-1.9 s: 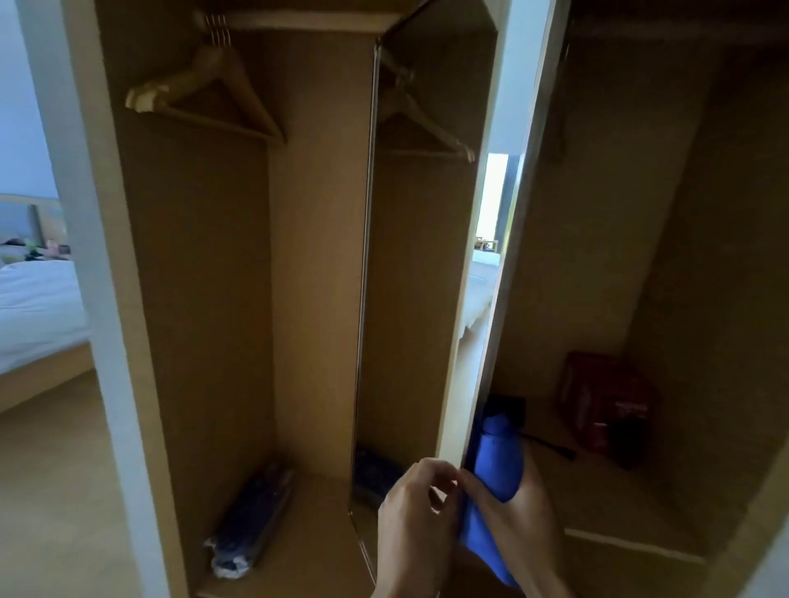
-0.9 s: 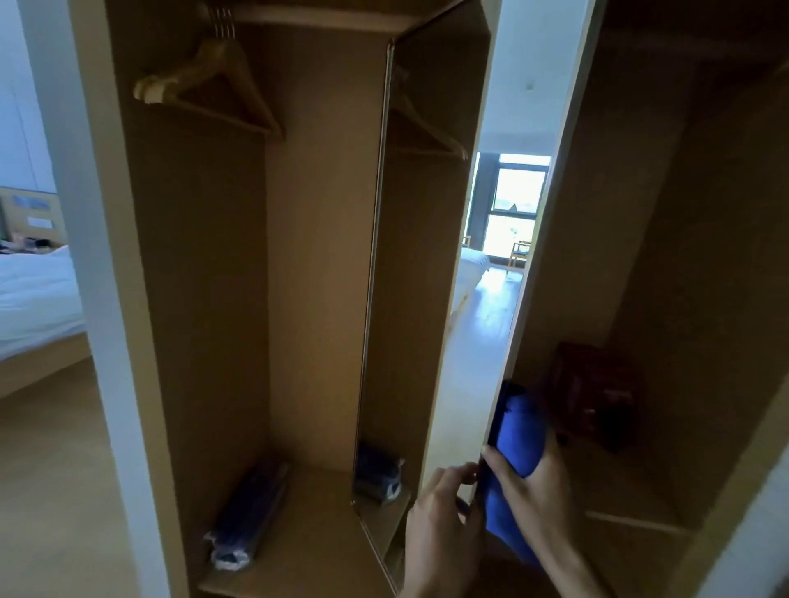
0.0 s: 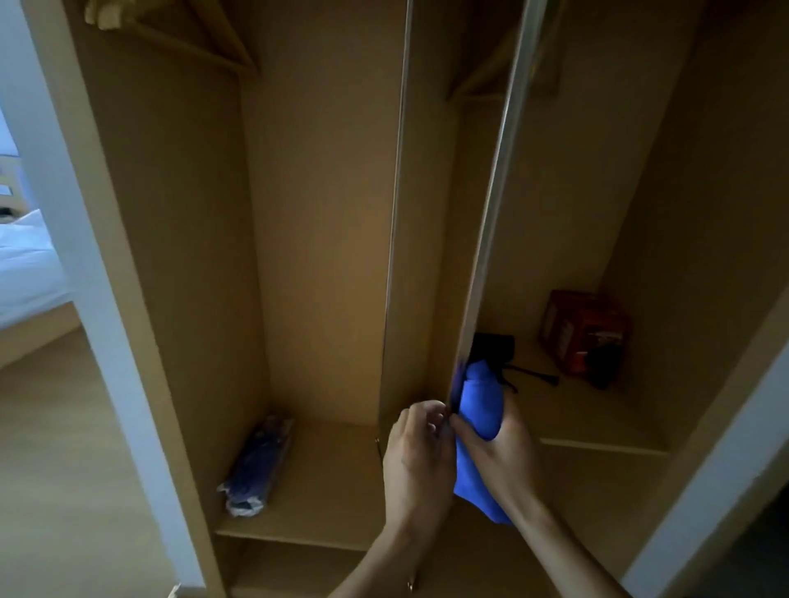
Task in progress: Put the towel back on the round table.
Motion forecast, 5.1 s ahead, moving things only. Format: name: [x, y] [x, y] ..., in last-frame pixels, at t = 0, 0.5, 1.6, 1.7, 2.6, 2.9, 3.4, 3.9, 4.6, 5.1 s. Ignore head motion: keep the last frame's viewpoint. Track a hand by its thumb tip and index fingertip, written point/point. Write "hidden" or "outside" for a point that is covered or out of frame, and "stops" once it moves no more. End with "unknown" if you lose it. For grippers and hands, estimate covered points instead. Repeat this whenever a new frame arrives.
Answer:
blue towel: [481, 434] [438, 423] [436, 360] [436, 358] [429, 349] [441, 364] [440, 363] [444, 395] [474, 397] [458, 406]
metal-framed mirror panel: [438, 247] [429, 223] [426, 206] [426, 203] [426, 196] [426, 200] [425, 227] stops
left hand: [451, 422]/[449, 411] [406, 405]/[407, 403] [412, 343]/[411, 342] [411, 338]/[409, 338] [411, 318]/[409, 321] [411, 319]/[409, 320] [409, 333]/[415, 349] [432, 397]/[420, 384] [462, 422]/[448, 393] [459, 403]/[456, 390]
right hand: [457, 405]/[471, 392] [412, 399]/[431, 382] [416, 332]/[439, 328] [415, 329]/[438, 326] [413, 313]/[438, 323] [428, 330]/[440, 329] [429, 329]/[436, 326] [452, 366]/[465, 351] [498, 392]/[499, 384] [452, 408]/[464, 356]

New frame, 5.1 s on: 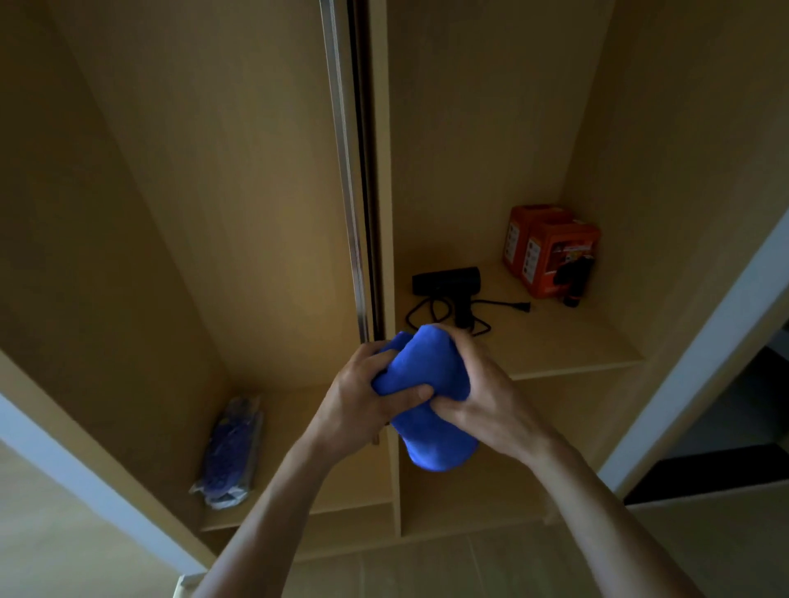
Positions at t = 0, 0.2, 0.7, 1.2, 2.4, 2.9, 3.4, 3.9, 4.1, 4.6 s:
blue towel: [430, 392] [440, 410] [475, 422] [525, 422] [511, 423] [527, 407] [535, 434] [531, 461] [537, 497] [526, 484]
left hand: [431, 389]/[425, 371] [425, 377]/[412, 356] [404, 362]/[406, 367] [472, 393]/[434, 370] [456, 398]/[449, 376] [465, 392]/[468, 371] [492, 404]/[463, 388] [483, 427]/[469, 393] [502, 450]/[483, 415] [456, 424]/[470, 404]
right hand: [423, 395]/[428, 326] [430, 375]/[433, 343] [512, 355]/[511, 358] [570, 368]/[585, 361] [565, 394]/[549, 399] [564, 401]/[555, 373] [574, 419]/[555, 387] [572, 410]/[566, 404] [568, 422]/[556, 409] [574, 425]/[561, 427]

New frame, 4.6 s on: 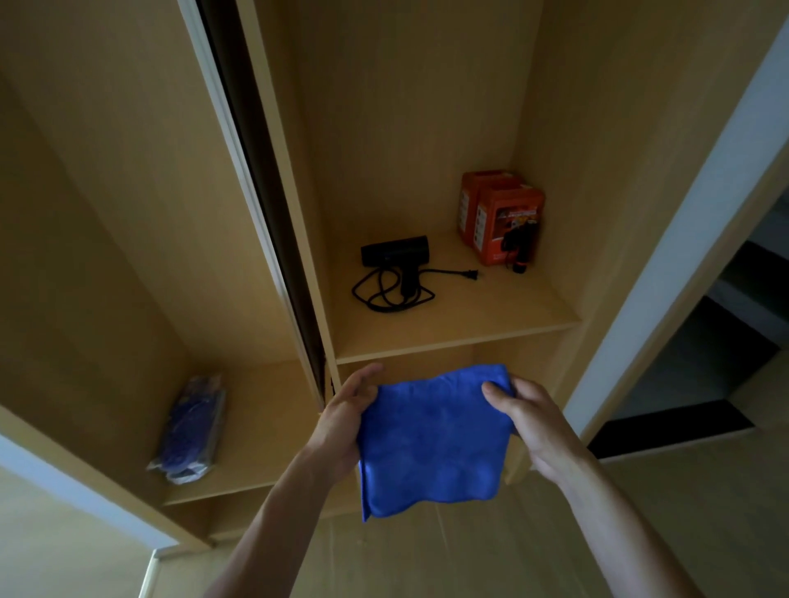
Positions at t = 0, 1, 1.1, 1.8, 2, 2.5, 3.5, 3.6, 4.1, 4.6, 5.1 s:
blue towel: [434, 440] [538, 449] [546, 447] [610, 544] outside outside hidden hidden hidden hidden hidden
left hand: [374, 387]/[388, 367] [504, 439]/[511, 396] [511, 440]/[526, 402] [626, 473]/[620, 471] [700, 566]/[701, 583] outside unknown
right hand: [481, 382]/[469, 385] [568, 434]/[593, 378] [591, 451]/[605, 396] outside outside unknown

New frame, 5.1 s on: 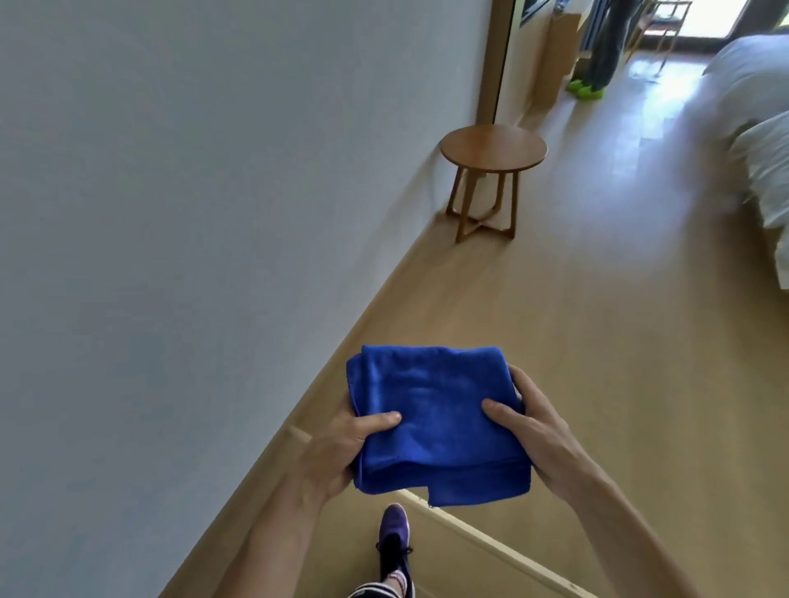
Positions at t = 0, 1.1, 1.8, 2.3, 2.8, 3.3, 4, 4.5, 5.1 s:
blue towel: [438, 423] [528, 237] [596, 172] [613, 131] [616, 110] [612, 96] [573, 85] [543, 90] [514, 118]
left hand: [405, 414]/[401, 378] [503, 205]/[508, 219] [573, 152]/[573, 163] [593, 113]/[594, 126] [594, 95]/[596, 107] [587, 87]/[588, 99] [560, 80]/[555, 85] [541, 93]/[530, 92] [512, 121]/[501, 118]
right hand: [484, 404]/[481, 367] [567, 227]/[569, 215] [630, 163]/[632, 153] [642, 114]/[634, 118] [635, 94]/[630, 94] [630, 82]/[626, 75] [584, 79]/[580, 71] [546, 83]/[539, 81] [519, 113]/[509, 113]

